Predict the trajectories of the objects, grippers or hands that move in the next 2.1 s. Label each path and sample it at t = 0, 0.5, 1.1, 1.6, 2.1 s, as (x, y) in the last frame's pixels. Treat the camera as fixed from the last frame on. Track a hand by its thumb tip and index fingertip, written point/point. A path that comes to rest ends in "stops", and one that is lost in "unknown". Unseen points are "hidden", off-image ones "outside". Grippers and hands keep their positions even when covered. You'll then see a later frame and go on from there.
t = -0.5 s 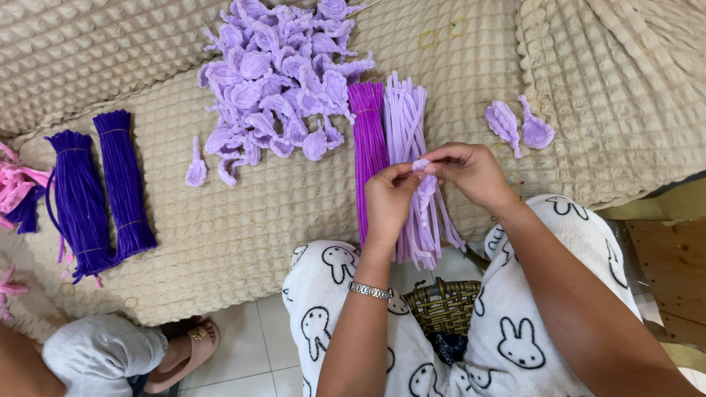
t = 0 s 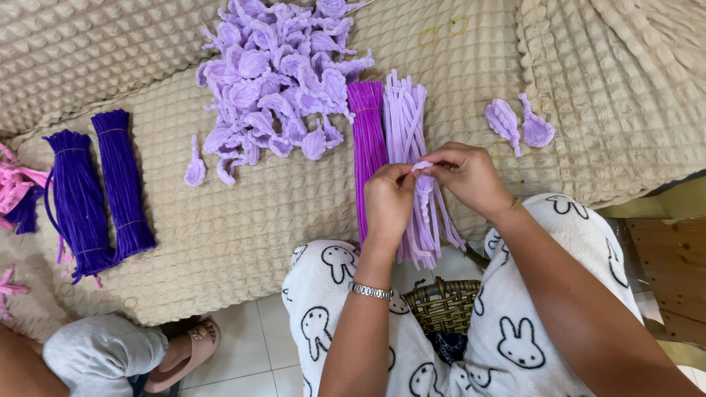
lavender pipe-cleaner petal: (424, 176) (435, 161) (434, 154) (499, 113) (471, 122)
left hand: (415, 173)/(416, 169) (431, 180)/(435, 195) (426, 173)/(430, 182) (377, 159)/(353, 141) (428, 197)/(419, 178)
right hand: (418, 171)/(419, 159) (417, 164)/(419, 167) (437, 155)/(426, 131) (490, 127)/(506, 106) (491, 113)/(492, 111)

